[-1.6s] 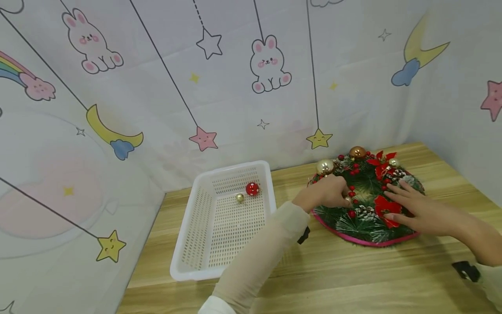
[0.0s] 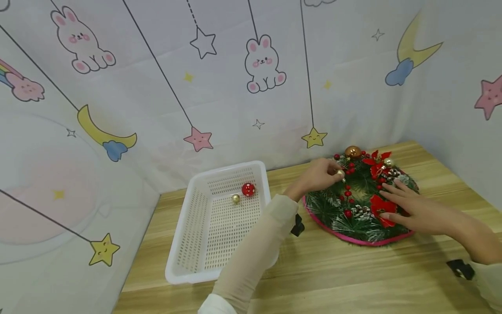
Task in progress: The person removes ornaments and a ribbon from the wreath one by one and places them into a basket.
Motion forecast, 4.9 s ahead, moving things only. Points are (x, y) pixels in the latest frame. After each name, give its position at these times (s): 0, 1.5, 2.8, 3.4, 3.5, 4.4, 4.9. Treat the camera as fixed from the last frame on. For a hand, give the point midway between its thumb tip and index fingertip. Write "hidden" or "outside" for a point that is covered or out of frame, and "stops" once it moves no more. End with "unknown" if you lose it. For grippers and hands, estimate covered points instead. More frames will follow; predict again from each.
small gold ball ornament: (340, 174) (350, 170) (320, 167) (297, 165) (292, 166) (258, 174) (239, 179)
left hand: (338, 173) (347, 170) (315, 168) (293, 166) (289, 166) (254, 175) (236, 178)

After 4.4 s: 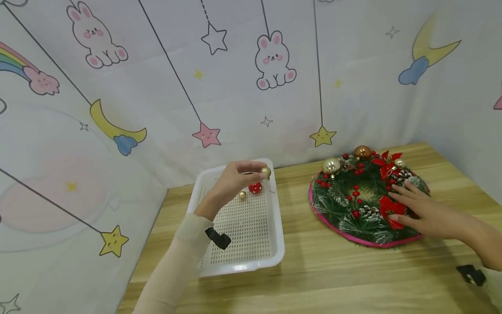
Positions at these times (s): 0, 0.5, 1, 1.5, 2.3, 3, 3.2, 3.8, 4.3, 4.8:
small gold ball ornament: (266, 172) (246, 176) (236, 178) (230, 182) (229, 190) (234, 195) stops
left hand: (261, 172) (243, 175) (233, 176) (227, 180) (226, 188) (228, 185) (229, 181) (243, 161) (260, 153) (275, 153)

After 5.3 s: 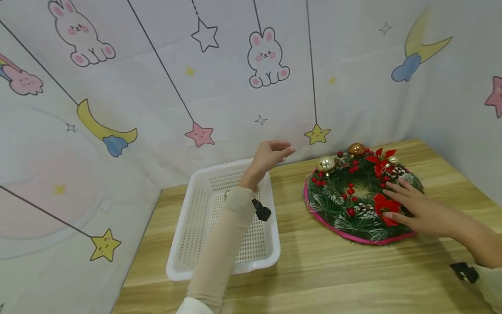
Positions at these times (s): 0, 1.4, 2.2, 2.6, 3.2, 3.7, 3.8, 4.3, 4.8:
large gold ball ornament: (326, 164) (327, 164) (324, 162) (320, 163) (308, 168) (290, 170) (287, 172) (270, 179) (252, 187)
left hand: (288, 147) (322, 160) (319, 159) (317, 163) (306, 168) (285, 167) (282, 169) (265, 177) (249, 186)

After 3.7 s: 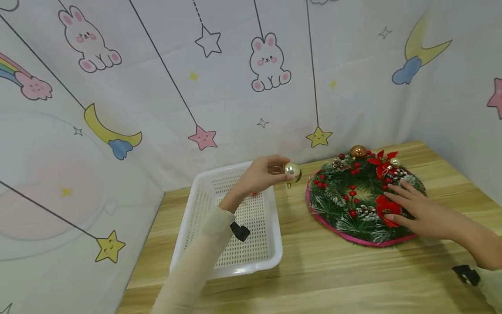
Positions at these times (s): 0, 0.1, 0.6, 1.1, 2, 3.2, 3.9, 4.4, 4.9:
large gold ball ornament: (292, 172) (289, 173) (272, 181) (255, 189) (232, 199) (225, 208) (214, 213) stops
left hand: (287, 169) (284, 170) (267, 179) (251, 187) (229, 197) (224, 193) (275, 201) (340, 210) (318, 187)

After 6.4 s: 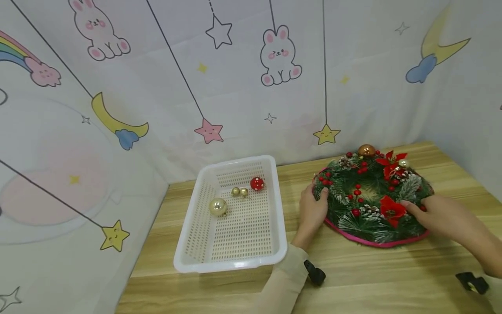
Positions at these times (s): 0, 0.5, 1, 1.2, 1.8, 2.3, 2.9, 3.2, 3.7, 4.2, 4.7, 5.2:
green Christmas wreath: (372, 198) (371, 201) (372, 207) (371, 209) (368, 212) stops
left hand: (315, 183) (318, 194) (332, 221) (340, 234) (357, 257) (348, 249) (338, 209) (333, 198) (323, 181) (314, 165) (316, 156) (321, 160)
right hand: (405, 212) (403, 207) (395, 188) (389, 176) (370, 171) (379, 165) (379, 181) (376, 192) (374, 199) (372, 203) stops

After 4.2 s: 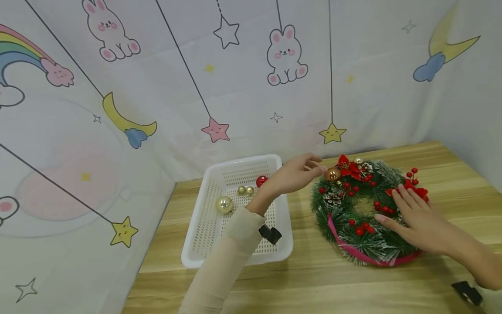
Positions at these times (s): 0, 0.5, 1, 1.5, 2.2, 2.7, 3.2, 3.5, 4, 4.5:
copper ball ornament: (332, 174) (332, 174) (332, 174) (332, 174) (332, 174) (334, 172) (336, 167) (343, 168) (357, 172) (363, 174)
left hand: (320, 164) (322, 155) (327, 159) (328, 163) (331, 170) (334, 177) (337, 170) (342, 168) (356, 171) (361, 172)

